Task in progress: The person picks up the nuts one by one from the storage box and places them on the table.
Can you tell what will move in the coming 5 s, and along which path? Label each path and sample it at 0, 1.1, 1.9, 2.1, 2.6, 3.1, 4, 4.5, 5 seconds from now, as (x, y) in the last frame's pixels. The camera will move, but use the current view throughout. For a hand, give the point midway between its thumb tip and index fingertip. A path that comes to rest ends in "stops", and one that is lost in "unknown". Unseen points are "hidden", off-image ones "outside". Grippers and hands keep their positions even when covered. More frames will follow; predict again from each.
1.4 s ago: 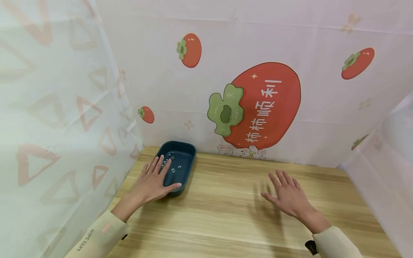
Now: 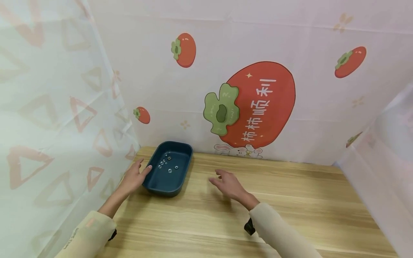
dark blue storage box: (168, 168) (169, 169) (169, 169) (171, 169) (180, 169) (197, 173) (219, 190) (221, 196) (221, 196)
left hand: (143, 163) (145, 167) (144, 170) (145, 170) (156, 173) (175, 178) (199, 195) (202, 202) (201, 202)
right hand: (209, 175) (181, 173) (178, 175) (180, 175) (193, 174) (213, 179) (236, 199) (238, 205) (238, 206)

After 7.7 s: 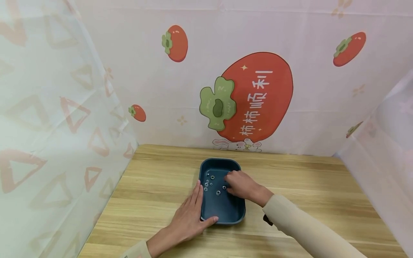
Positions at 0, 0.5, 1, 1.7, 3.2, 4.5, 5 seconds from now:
small silver hex nut: (224, 188) (224, 188) hidden hidden (222, 177) (236, 168) (247, 167)
right hand: (222, 187) (221, 188) (221, 188) (219, 189) (219, 179) (234, 169) (244, 169)

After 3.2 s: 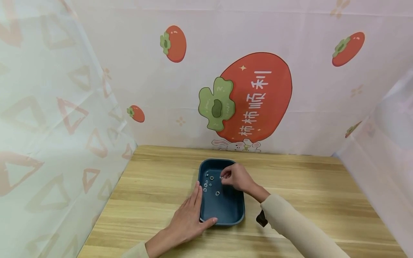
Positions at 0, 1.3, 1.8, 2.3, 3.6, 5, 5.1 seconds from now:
small silver hex nut: (221, 178) (235, 169) (246, 168) (258, 168) (294, 172) (319, 189) (320, 190)
right hand: (219, 180) (233, 170) (243, 169) (255, 171) (292, 173) (320, 191) (321, 192)

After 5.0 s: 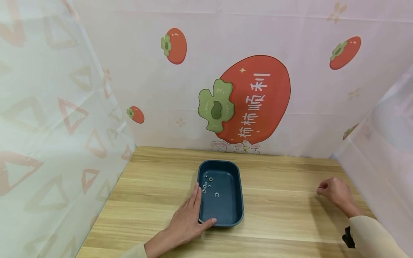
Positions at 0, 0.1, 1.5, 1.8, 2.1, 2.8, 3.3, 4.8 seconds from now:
right hand: (318, 192) (319, 193) (319, 197) (319, 196) (321, 198) (306, 187) (286, 184) (235, 181)

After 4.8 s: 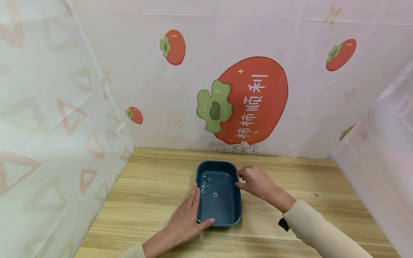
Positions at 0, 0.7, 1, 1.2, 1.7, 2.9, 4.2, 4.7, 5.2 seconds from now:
small silver hex nut: (216, 195) (216, 195) (216, 195) (216, 195) (216, 195) hidden (214, 190) (213, 187) (212, 183)
right hand: (233, 181) (218, 189) (215, 191) (214, 192) (212, 195) (212, 196) (210, 190) (210, 189) (210, 185)

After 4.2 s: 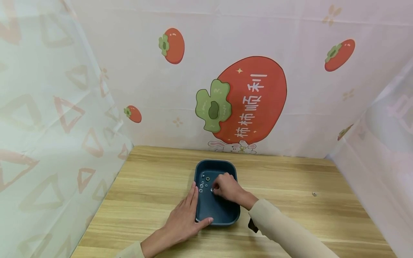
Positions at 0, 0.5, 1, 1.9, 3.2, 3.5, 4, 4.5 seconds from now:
small silver hex nut: (212, 190) (212, 187) (211, 182) (218, 181) (257, 176) (267, 178) (283, 179) (298, 185)
right hand: (209, 190) (209, 189) (208, 185) (215, 183) (254, 178) (264, 180) (281, 180) (297, 187)

